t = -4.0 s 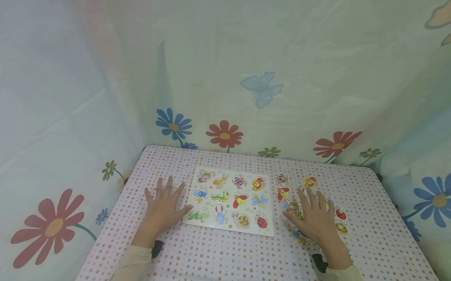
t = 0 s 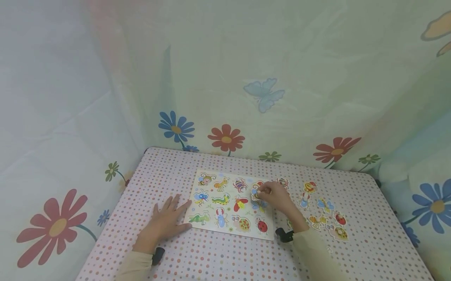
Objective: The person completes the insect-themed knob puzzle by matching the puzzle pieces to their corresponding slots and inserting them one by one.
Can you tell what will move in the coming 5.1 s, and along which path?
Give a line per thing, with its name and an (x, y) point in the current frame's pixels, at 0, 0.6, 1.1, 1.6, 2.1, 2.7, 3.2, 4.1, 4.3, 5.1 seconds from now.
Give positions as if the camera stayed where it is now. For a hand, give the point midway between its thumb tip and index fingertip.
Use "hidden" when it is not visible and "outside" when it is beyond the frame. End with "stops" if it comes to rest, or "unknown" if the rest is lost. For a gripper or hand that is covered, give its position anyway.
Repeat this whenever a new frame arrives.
striped bee puzzle piece with blue wings: (257, 193) (222, 181) (206, 179) stops
right hand: (268, 193) (234, 179) (217, 177) (214, 179) (214, 179) (217, 176) (234, 174) (281, 182) (292, 183) (330, 205)

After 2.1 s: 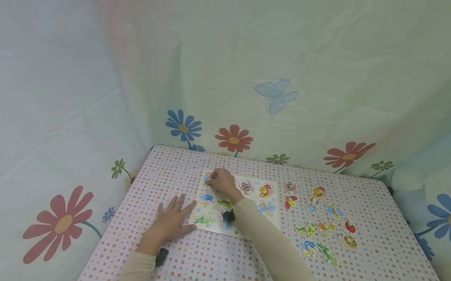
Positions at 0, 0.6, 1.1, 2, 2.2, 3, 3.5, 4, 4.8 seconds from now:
right hand: (220, 180) (224, 177) (241, 176) (290, 186) (301, 187) (340, 212) (338, 224) stops

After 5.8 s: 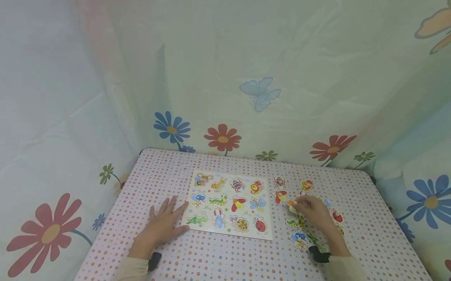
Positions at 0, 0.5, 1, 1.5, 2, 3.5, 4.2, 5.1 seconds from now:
orange ant puzzle piece: (293, 205) (271, 193) (249, 187) (226, 180) (217, 181) stops
right hand: (304, 203) (281, 192) (260, 186) (237, 179) (227, 179) (226, 183) (227, 182) (244, 180)

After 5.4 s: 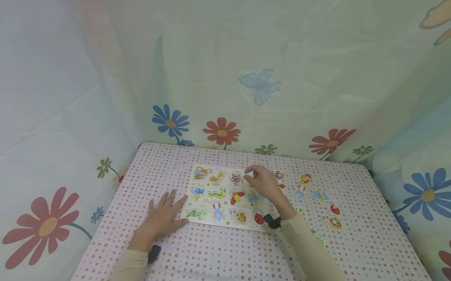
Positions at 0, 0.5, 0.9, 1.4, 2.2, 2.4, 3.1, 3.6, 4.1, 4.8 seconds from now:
purple striped spider puzzle piece: (278, 176) (278, 176) (278, 176) (278, 176) (279, 176) (278, 176) (278, 175) (275, 175) (270, 175) (254, 174)
right hand: (255, 175) (272, 174) (285, 174) (291, 172) (289, 176) (289, 176) (290, 175) (287, 175) (280, 174) (265, 173)

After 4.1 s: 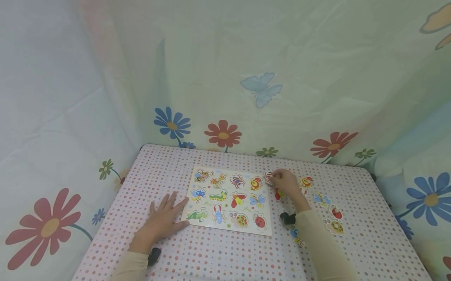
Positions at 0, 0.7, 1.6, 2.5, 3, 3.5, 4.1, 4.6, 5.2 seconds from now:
purple striped spider puzzle piece: (271, 178) (255, 176) (242, 179) (236, 180) stops
right hand: (281, 176) (266, 176) (252, 178) (247, 180) (247, 181) (247, 181) (248, 178) (258, 177) (267, 177)

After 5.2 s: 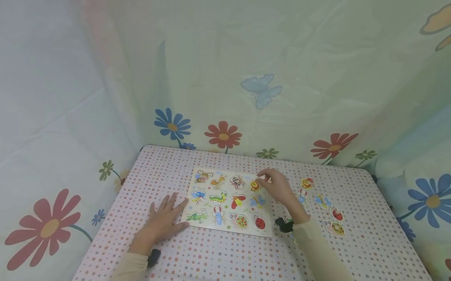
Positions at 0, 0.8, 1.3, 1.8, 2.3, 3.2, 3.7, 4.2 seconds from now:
yellow and red bug puzzle piece: (307, 183) (307, 183) (307, 183) (307, 183) (307, 183) (306, 182) (304, 181) (295, 182)
right hand: (267, 178) (287, 176) (305, 175) (317, 176) (320, 180) (320, 184) (318, 182) (308, 181)

